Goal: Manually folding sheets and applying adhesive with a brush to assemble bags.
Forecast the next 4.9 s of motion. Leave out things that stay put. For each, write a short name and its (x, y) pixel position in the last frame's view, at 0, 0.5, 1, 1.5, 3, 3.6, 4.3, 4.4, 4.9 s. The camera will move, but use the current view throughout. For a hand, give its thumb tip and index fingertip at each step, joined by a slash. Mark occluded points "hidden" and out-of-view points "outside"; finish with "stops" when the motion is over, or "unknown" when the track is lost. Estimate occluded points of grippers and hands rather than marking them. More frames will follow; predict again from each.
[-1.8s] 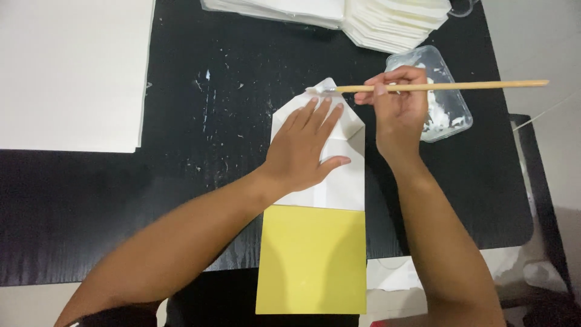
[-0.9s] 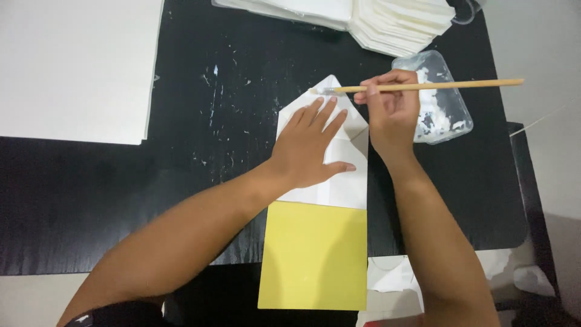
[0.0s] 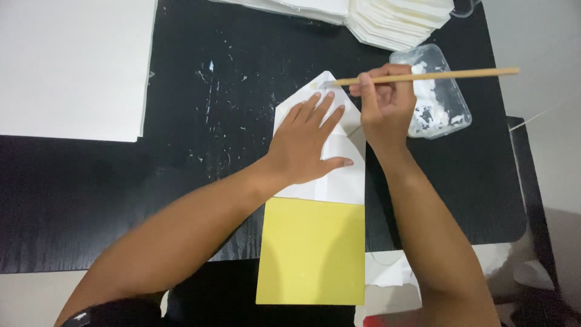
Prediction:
long wooden glue brush: (415, 77) (413, 79) (409, 82) (420, 80) (446, 70) (448, 71) (437, 60) (449, 59) (432, 58)
right hand: (365, 75)/(371, 75) (363, 75)/(369, 77) (364, 76)/(369, 76) (369, 71)/(375, 71) (391, 71)/(397, 73) (392, 68)/(403, 61) (383, 69)/(389, 64) (396, 67)/(401, 64) (388, 68)/(392, 63)

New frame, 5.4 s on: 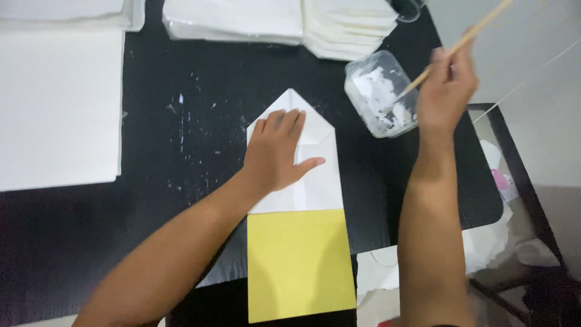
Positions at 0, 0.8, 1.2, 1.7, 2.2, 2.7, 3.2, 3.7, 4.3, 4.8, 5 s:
long wooden glue brush: (445, 56) (397, 52) (391, 55) stops
left hand: (322, 162)/(304, 114) (297, 124)/(272, 92) (291, 130)/(275, 95) (290, 130)/(282, 90) (288, 132)/(286, 91) (278, 110)/(286, 89) (286, 116)/(290, 95) (290, 146)/(290, 122) (292, 148)/(284, 127) (287, 145)/(282, 129) (286, 144)/(277, 126)
right hand: (440, 50)/(469, 30) (383, 68)/(391, 55) (295, 112)/(299, 93) (296, 114)/(303, 92) (299, 114)/(301, 97) (296, 110)/(297, 96) (297, 111)/(298, 95) (309, 124)/(297, 120) (312, 131)/(296, 130) (312, 128)/(298, 130) (315, 124)/(301, 125)

